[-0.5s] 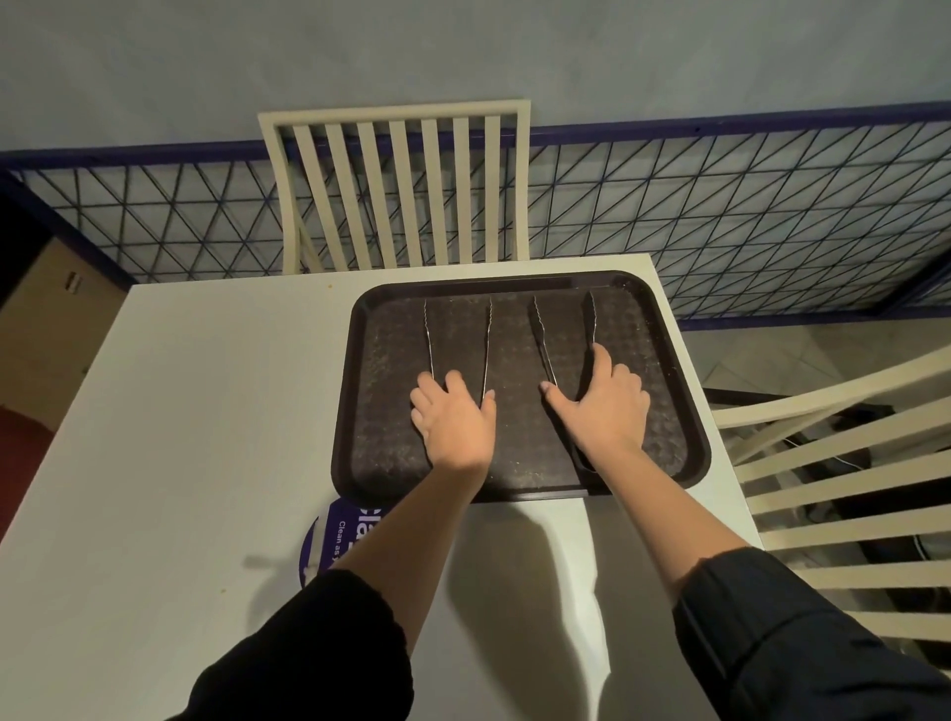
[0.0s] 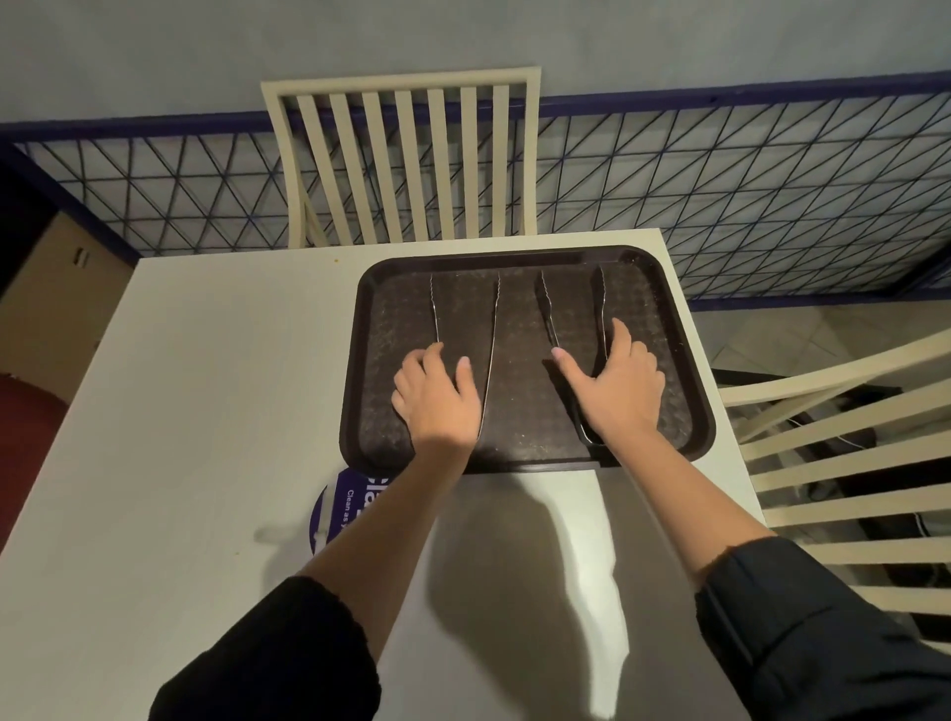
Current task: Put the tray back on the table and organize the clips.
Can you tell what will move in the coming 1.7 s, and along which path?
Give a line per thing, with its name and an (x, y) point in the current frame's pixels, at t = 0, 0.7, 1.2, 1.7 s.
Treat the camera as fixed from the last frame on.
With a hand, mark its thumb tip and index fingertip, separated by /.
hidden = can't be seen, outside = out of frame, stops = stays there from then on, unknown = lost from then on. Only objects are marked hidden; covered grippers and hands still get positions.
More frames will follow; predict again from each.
left hand: (458, 358)/(436, 345) (479, 452)/(467, 438) (474, 447)/(465, 438) (466, 452)/(451, 422)
right hand: (562, 347)/(621, 320) (563, 442)/(578, 434) (565, 442)/(578, 432) (571, 440)/(592, 412)

